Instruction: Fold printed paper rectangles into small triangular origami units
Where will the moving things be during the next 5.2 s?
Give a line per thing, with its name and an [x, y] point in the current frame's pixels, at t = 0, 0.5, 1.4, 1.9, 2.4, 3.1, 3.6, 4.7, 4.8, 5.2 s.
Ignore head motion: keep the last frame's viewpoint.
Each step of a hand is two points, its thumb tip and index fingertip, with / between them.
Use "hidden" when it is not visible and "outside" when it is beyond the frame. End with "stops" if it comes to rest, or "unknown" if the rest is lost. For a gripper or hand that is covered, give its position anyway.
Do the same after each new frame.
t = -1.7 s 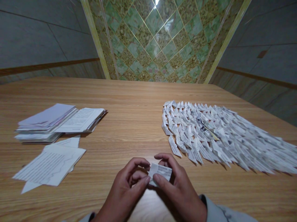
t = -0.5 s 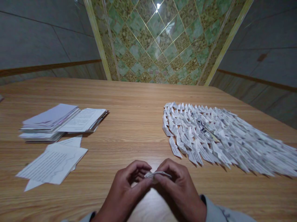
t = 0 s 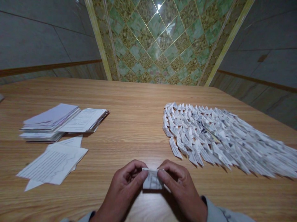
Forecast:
small folded printed paper: [153, 179] [153, 180] [158, 182] [156, 170] [155, 178] [161, 183] [156, 172] [155, 179] stops
left hand: [148, 169]/[147, 176] [153, 176]/[154, 183] [152, 175]/[150, 183] [148, 173]/[151, 172] [154, 183]/[150, 192] [153, 183]/[155, 188] [141, 164]/[149, 161] [147, 173]/[150, 175] [147, 173]/[149, 175] [149, 175]/[149, 178]
right hand: [158, 170]/[158, 183] [157, 173]/[160, 183] [160, 170]/[164, 180] [158, 172]/[160, 177] [159, 173]/[163, 177] [154, 176]/[156, 181] [156, 172]/[159, 179] [160, 173]/[156, 171] [160, 172]/[156, 170] [160, 172]/[159, 170]

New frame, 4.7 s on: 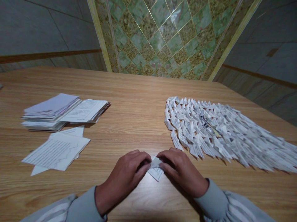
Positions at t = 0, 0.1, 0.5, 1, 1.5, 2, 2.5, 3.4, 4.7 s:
left hand: [148, 163]/[151, 165] [148, 163]/[150, 165] [150, 165]/[150, 168] [149, 165]/[150, 169] [152, 164]/[150, 163] [152, 167]/[152, 169] [153, 164]/[150, 164] [153, 164]/[153, 170] [157, 170]/[154, 179]
right hand: [160, 164]/[157, 161] [161, 163]/[157, 161] [161, 163]/[160, 161] [161, 164]/[161, 162] [161, 165]/[160, 163] [158, 166]/[159, 166] [157, 163]/[158, 165] [154, 168]/[157, 165] [158, 164]/[160, 174]

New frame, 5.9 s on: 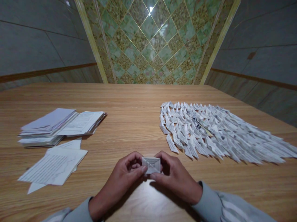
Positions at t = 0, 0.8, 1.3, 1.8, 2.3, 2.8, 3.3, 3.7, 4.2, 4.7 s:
small folded printed paper: [151, 166] [152, 172] [153, 176] [153, 170] [153, 171] [153, 169] [154, 167] [152, 170] stops
left hand: [148, 168]/[145, 169] [148, 175]/[148, 178] [151, 179]/[150, 184] [149, 172]/[146, 177] [147, 171]/[144, 174] [153, 173]/[152, 172] [151, 169]/[153, 173] [151, 169]/[152, 175] [150, 168]/[152, 173] [148, 167]/[149, 172]
right hand: [151, 177]/[153, 168] [155, 172]/[159, 175] [153, 179]/[158, 179] [157, 174]/[160, 177] [158, 172]/[162, 174] [156, 172]/[156, 171] [155, 170]/[157, 172] [153, 169]/[152, 173] stops

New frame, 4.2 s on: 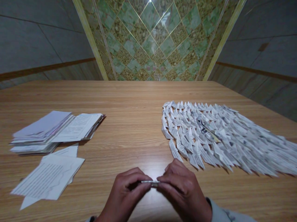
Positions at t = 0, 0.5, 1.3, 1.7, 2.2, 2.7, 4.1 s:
small folded printed paper: [152, 183] [153, 185] [151, 188] [152, 192] [154, 182] [161, 188] [156, 183]
left hand: [151, 182]/[154, 188] [149, 181]/[151, 187] [147, 182]/[148, 189] [150, 181]/[153, 188] [156, 186]/[153, 189] [156, 184]/[152, 187] [159, 195]/[154, 183]
right hand: [157, 184]/[155, 184] [156, 183]/[156, 187] [153, 190]/[159, 190] [154, 189]/[159, 195] [158, 180]/[161, 190] [160, 177]/[163, 186] [158, 184]/[155, 180]

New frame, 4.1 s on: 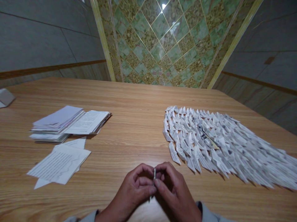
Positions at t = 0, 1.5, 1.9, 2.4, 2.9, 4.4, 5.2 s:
small folded printed paper: [154, 180] [150, 175] [151, 183] [154, 184] [153, 186] [156, 187] [154, 173]
left hand: [157, 190]/[153, 180] [153, 175]/[147, 161] [155, 184]/[152, 163] [154, 184]/[152, 189] [157, 189]/[152, 204] [154, 185]/[153, 193] [152, 178]/[149, 184]
right hand: [156, 181]/[154, 177] [160, 181]/[153, 182] [153, 180]/[152, 184] [156, 178]/[157, 185] [156, 179]/[160, 186] [155, 177]/[157, 184] [155, 179]/[157, 178]

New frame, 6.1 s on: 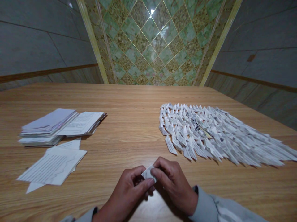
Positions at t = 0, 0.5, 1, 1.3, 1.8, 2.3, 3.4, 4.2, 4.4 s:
small folded printed paper: [149, 175] [147, 162] [151, 172] [151, 176] [150, 176] [150, 179] [149, 165] [143, 169] [144, 169]
left hand: [156, 180]/[153, 187] [153, 170]/[151, 176] [154, 177]/[151, 187] [150, 171]/[151, 176] [148, 169]/[148, 182] [147, 169]/[147, 179] [136, 159]/[134, 163] [151, 174]/[141, 164] [149, 172]/[140, 164]
right hand: [151, 167]/[154, 180] [151, 165]/[152, 172] [154, 166]/[154, 174] [151, 172]/[151, 174] [151, 170]/[152, 176] [150, 170]/[153, 178] [159, 170]/[153, 166] [153, 173]/[153, 174] [154, 171]/[153, 172]

